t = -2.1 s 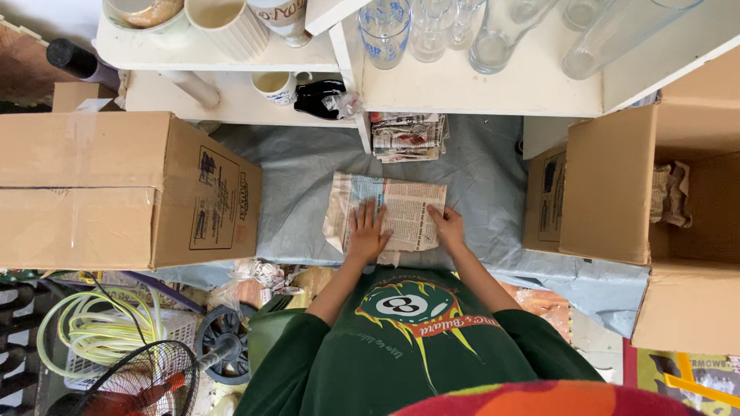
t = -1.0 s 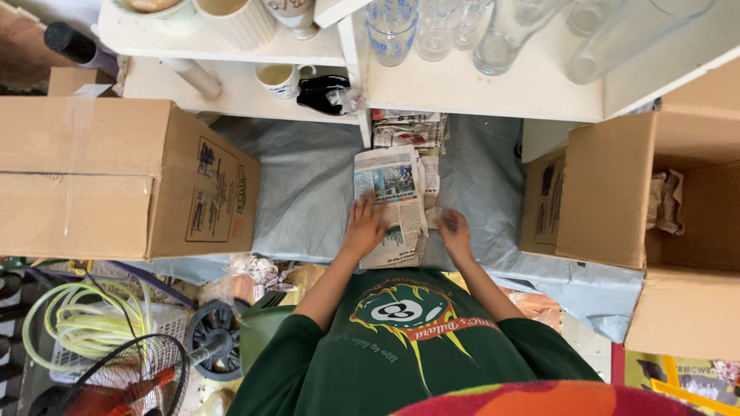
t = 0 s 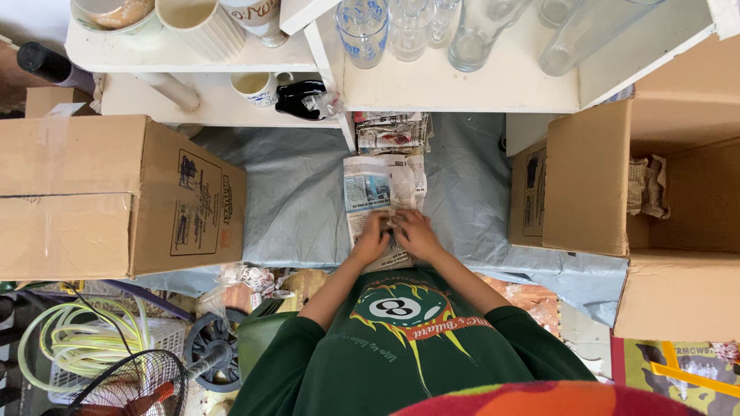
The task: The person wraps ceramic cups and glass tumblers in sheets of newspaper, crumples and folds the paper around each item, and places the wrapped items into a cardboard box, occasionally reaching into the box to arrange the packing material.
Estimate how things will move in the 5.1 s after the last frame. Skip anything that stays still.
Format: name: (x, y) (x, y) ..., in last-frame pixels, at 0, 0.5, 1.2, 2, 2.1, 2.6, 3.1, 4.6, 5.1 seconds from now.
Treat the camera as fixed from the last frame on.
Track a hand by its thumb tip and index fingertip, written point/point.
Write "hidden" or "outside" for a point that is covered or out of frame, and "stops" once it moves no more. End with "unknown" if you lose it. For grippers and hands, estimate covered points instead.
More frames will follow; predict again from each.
newspaper sheet with blue photo: (383, 203) (384, 211) (386, 203) (385, 198) (386, 201) (422, 187) (379, 133) (386, 127) (386, 127)
left hand: (388, 233)/(387, 212) (357, 245)/(368, 231) (355, 207)/(353, 209) (361, 198)/(352, 183) (365, 201)/(363, 189) (386, 143)/(385, 124) (390, 144)/(387, 128) (605, 168)/(626, 150) (589, 171)/(581, 160)
right hand: (398, 233)/(393, 219) (420, 264)/(394, 231) (404, 200)/(413, 205) (407, 198)/(425, 172) (406, 202)/(433, 171) (441, 192)/(445, 178) (401, 97)/(404, 91) (723, 227)/(726, 216) (658, 275)/(678, 289)

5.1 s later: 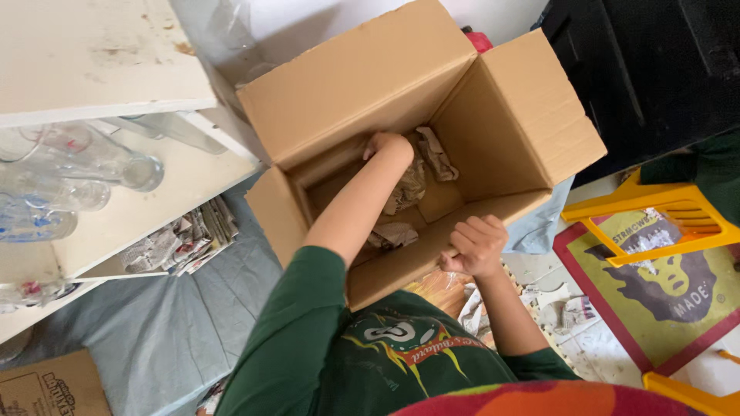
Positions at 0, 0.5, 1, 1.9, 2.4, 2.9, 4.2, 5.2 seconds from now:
crumpled newspaper sheet with red patch: (393, 236) (409, 210) (430, 175) (218, 273) (212, 297) (168, 303) (181, 317) (192, 301)
small stemmed glass: hidden hidden hidden hidden hidden (262, 279) (210, 222) hidden
left hand: (398, 161)/(391, 153) (397, 243)/(392, 229) (427, 186)/(426, 157) (235, 258)/(243, 244) (206, 280)/(212, 270) (154, 300)/(159, 288) (163, 311)/(175, 301) (175, 295)/(185, 285)
right hand: (440, 246)/(463, 247) (441, 239)/(455, 247) (433, 211)/(446, 222) (276, 267)/(276, 241) (258, 274)/(254, 267) (259, 266)/(248, 267) (194, 217)/(191, 210) (64, 91)/(41, 76)

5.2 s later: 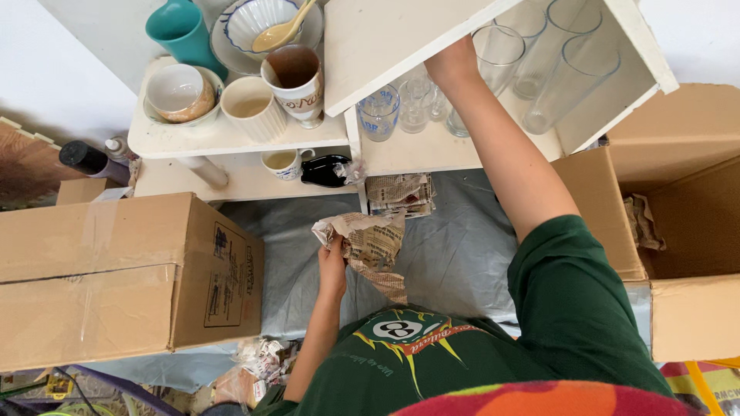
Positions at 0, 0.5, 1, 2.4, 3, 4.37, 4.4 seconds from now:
crumpled newspaper sheet with red patch: (368, 247) (363, 247) (362, 249) (408, 263) (416, 261) (409, 256) (408, 256)
left hand: (337, 236)/(345, 232) (333, 238)/(340, 232) (333, 238)/(341, 233) (348, 248)/(333, 232) (380, 275)/(367, 256) (387, 273)/(379, 251) (389, 269)/(377, 249)
right hand: (423, 37)/(420, 20) (394, 28)/(401, 4) (401, 30)/(407, 8) (442, 260)/(444, 255) (394, 330)/(385, 279) (432, 263)/(433, 263) (432, 263)/(434, 263)

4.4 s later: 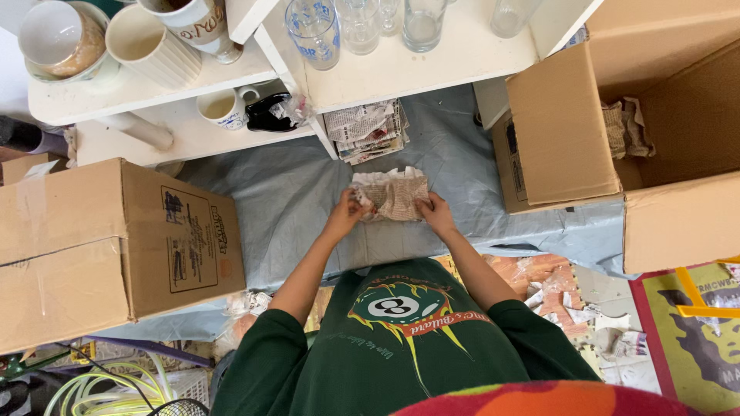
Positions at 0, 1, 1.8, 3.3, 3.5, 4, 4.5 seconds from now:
crumpled newspaper sheet with red patch: (390, 194) (390, 205) (386, 204) (377, 202) (370, 205) (362, 203) (366, 209)
left hand: (371, 210)/(357, 191) (367, 223)/(355, 210) (367, 225)/(350, 210) (393, 240)/(391, 221) (384, 239)/(379, 215) (376, 229)/(376, 208) (379, 229)/(367, 202)
right hand: (415, 199)/(417, 198) (371, 231)/(375, 204) (375, 215)/(381, 198) (405, 218)/(401, 208) (386, 241)/(377, 225) (380, 253)/(376, 241) (388, 214)/(393, 201)

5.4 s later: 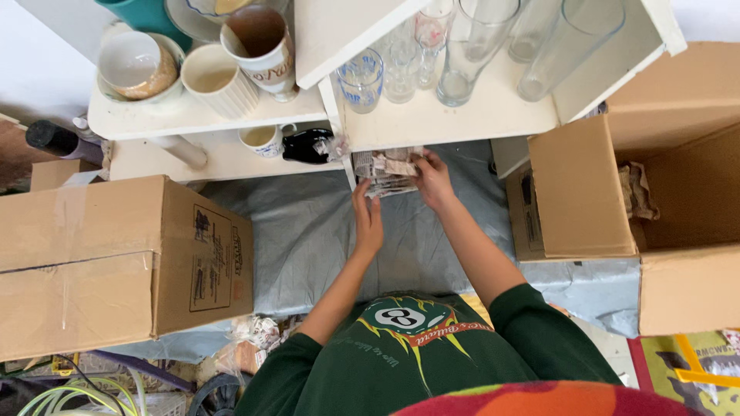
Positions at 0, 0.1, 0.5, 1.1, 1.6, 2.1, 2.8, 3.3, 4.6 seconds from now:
crumpled newspaper sheet with red patch: (394, 163) (385, 164) (377, 165) (395, 164) (387, 164) stops
crumpled newspaper sheet with orange headline: hidden hidden hidden (621, 190) (621, 190) (578, 197) (637, 154) (523, 215) (404, 232)
left hand: (377, 199)/(368, 181) (381, 201)/(370, 182) (402, 195)/(390, 165) (410, 181)/(397, 156) (639, 232)/(629, 218) (615, 235)/(594, 220) (629, 186)/(620, 167) (514, 215)/(514, 193) (374, 232)/(385, 224)
right hand: (413, 153)/(412, 147) (402, 141)/(404, 135) (400, 137)/(402, 128) (548, 258)/(535, 240) (658, 174)/(661, 163) (565, 190)/(573, 175) (651, 169)/(645, 146) (538, 232)/(525, 205) (447, 219)/(439, 218)

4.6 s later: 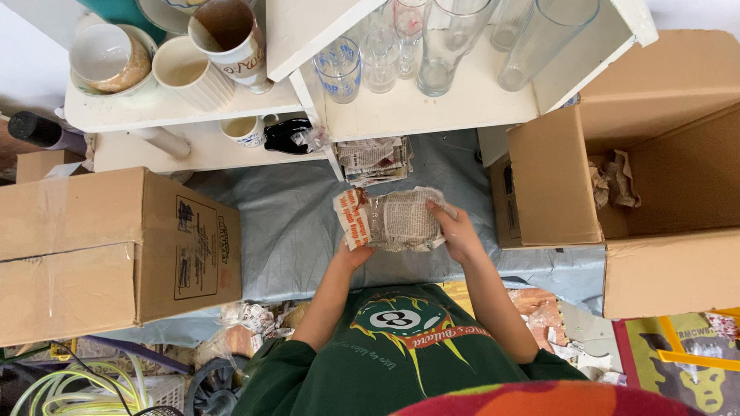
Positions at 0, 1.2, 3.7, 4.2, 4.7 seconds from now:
crumpled newspaper sheet with orange headline: (391, 220) (395, 212) (382, 201) (391, 213) (371, 240)
small clear glass: (372, 220) (385, 209) hidden hidden hidden
left hand: (362, 220)/(373, 211) (345, 218)/(375, 213) (354, 218)/(364, 214) (364, 221)/(374, 217) (341, 217)/(340, 215)
right hand: (432, 207)/(425, 206) (383, 222)/(390, 196) unknown

